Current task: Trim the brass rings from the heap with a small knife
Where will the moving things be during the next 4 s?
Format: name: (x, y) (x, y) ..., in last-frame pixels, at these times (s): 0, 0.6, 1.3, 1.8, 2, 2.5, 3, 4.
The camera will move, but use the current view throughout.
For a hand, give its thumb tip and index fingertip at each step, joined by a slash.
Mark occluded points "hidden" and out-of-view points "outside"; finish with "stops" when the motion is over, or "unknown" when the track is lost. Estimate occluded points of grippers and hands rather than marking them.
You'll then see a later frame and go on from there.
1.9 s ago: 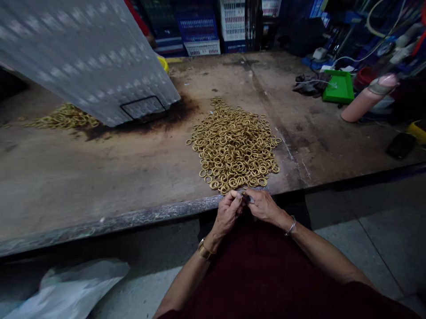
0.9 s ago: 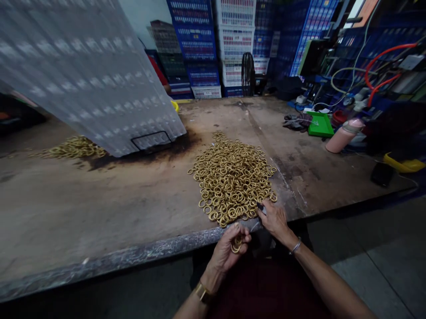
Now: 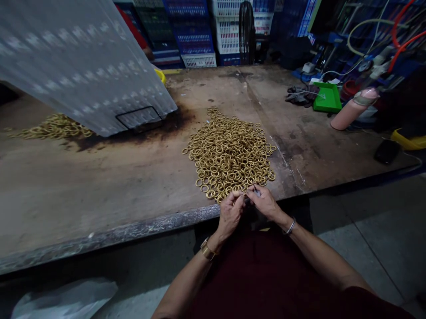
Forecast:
small knife: (257, 191) (258, 194) (263, 192) (261, 193) (259, 193) (257, 198) (259, 201) (252, 190)
brass ring: hidden hidden (257, 195) (256, 199) (248, 199) (247, 200) (249, 202) hidden
left hand: (246, 195)/(244, 197) (243, 198)/(243, 202) (236, 201)/(236, 206) (244, 202)/(242, 206) (251, 207)/(250, 201) (249, 204)/(248, 209) (247, 204)/(246, 207) (238, 205)/(238, 208)
right hand: (247, 191)/(249, 197) (250, 194)/(249, 197) (259, 193)/(259, 189) (257, 195)/(256, 196) (250, 198)/(253, 198) (244, 199)/(250, 204) (253, 201)/(251, 204) (251, 193)/(249, 190)

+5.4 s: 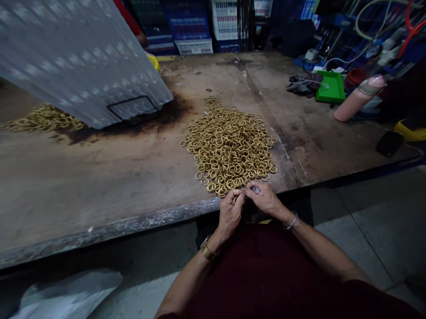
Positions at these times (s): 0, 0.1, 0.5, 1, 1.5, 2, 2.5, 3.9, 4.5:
small knife: (255, 190) (256, 189) (257, 186) (252, 197) (261, 188) (255, 177) (258, 182) (258, 191) (261, 186)
left hand: (246, 194)/(245, 196) (245, 194)/(245, 197) (245, 195)/(244, 200) (245, 195)/(243, 200) (241, 200)/(240, 205) (235, 196)/(239, 196) (245, 196)/(244, 196) (244, 196)/(245, 200) (243, 201)/(244, 206)
right hand: (245, 189)/(249, 194) (245, 189)/(249, 195) (247, 188)/(249, 196) (249, 198)/(248, 202) (258, 189)/(255, 186) (255, 179)/(258, 177) (255, 183)/(255, 181) (251, 191)/(250, 195) (260, 187)/(256, 184)

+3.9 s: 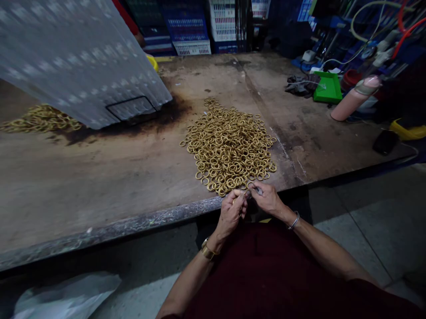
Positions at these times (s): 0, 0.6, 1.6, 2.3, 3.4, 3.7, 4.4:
small knife: (258, 190) (261, 184) (256, 189) (254, 190) (249, 199) (254, 192) (248, 181)
brass ring: hidden hidden (243, 190) (242, 192) (244, 197) (249, 204) hidden
left hand: (244, 194)/(245, 199) (243, 199)/(244, 204) (242, 192)/(242, 194) (244, 194)/(244, 200) (244, 196)/(242, 204) (248, 205)/(249, 211) (260, 217)/(263, 214)
right hand: (251, 190)/(250, 194) (259, 186)/(256, 183) (248, 189)/(249, 190) (245, 188)/(248, 194) (253, 202)/(247, 201) (254, 195)/(251, 194) (250, 183)/(249, 181)

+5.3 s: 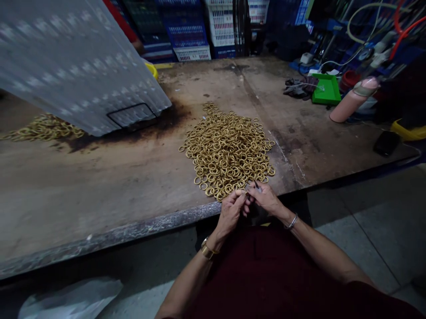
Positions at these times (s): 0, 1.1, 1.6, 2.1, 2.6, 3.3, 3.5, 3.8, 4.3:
small knife: (258, 187) (251, 199) (253, 192) (245, 188) (251, 192) (254, 189) (254, 190) (257, 186) (251, 193)
brass ring: (246, 193) (243, 196) (248, 205) hidden hidden hidden hidden hidden hidden
left hand: (247, 194)/(248, 198) (242, 198)/(242, 202) (245, 207)/(246, 213) (234, 204)/(237, 206) (239, 195)/(239, 194) (243, 196)/(245, 199) (246, 195)/(246, 205) (245, 193)/(247, 199) (246, 193)/(246, 201)
right hand: (248, 188)/(250, 193) (251, 201)/(248, 205) (256, 197)/(251, 193) (247, 191)/(245, 189) (242, 191)/(245, 194) (245, 190)/(248, 195) (245, 190)/(248, 196) (248, 187)/(248, 192) (252, 196)/(248, 198)

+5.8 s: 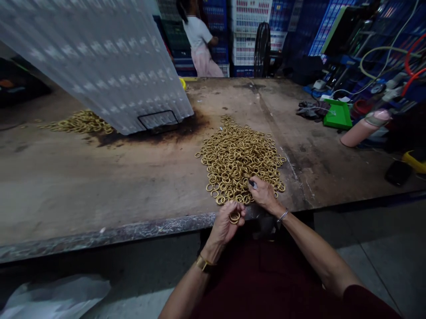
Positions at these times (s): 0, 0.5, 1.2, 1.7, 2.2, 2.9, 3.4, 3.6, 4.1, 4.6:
small knife: (253, 183) (262, 195) (265, 193) (259, 197) (263, 197) (261, 203) (257, 205) (263, 201) (264, 203) (266, 204)
brass ring: hidden (251, 198) (255, 198) (254, 199) (251, 200) (249, 205) (249, 207) (252, 210) stops
left hand: (238, 202)/(237, 209) (249, 194)/(248, 196) (254, 199)/(254, 202) (256, 201)/(254, 206) (250, 198)/(248, 205) (248, 203)/(243, 207) (250, 206)/(246, 208) (251, 207)/(248, 207) stops
right hand: (249, 185)/(248, 183) (254, 195)/(254, 197) (258, 192)/(257, 197) (261, 203)/(256, 202) (253, 198)/(251, 205) (253, 202)/(249, 202) (250, 204)/(247, 205) (251, 202)/(253, 208) (253, 203)/(255, 208) (257, 203)/(254, 205)

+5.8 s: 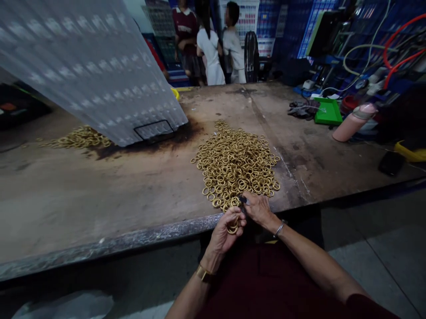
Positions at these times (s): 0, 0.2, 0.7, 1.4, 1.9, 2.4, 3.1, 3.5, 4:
small knife: (244, 199) (253, 196) (259, 196) (259, 200) (261, 200) (255, 212) (253, 197) (252, 195) (265, 195)
brass ring: (232, 227) (235, 225) (241, 219) hidden hidden hidden hidden hidden hidden
brass ring: hidden (249, 196) (246, 199) (247, 204) (250, 207) (248, 208) hidden hidden hidden
left hand: (238, 216)/(238, 212) (239, 209)/(238, 212) (245, 202)/(244, 200) (249, 205)/(248, 206) (251, 209)/(249, 213) (250, 209)/(249, 214) (261, 232)/(259, 231) (261, 230)/(265, 230) (252, 209)/(256, 204)
right hand: (246, 202)/(242, 201) (248, 196)/(245, 195) (249, 198)/(249, 199) (248, 201)/(246, 206) (252, 202)/(251, 209) (255, 215)/(252, 217) (250, 198)/(251, 193) (252, 197)/(249, 194) (255, 201)/(254, 200)

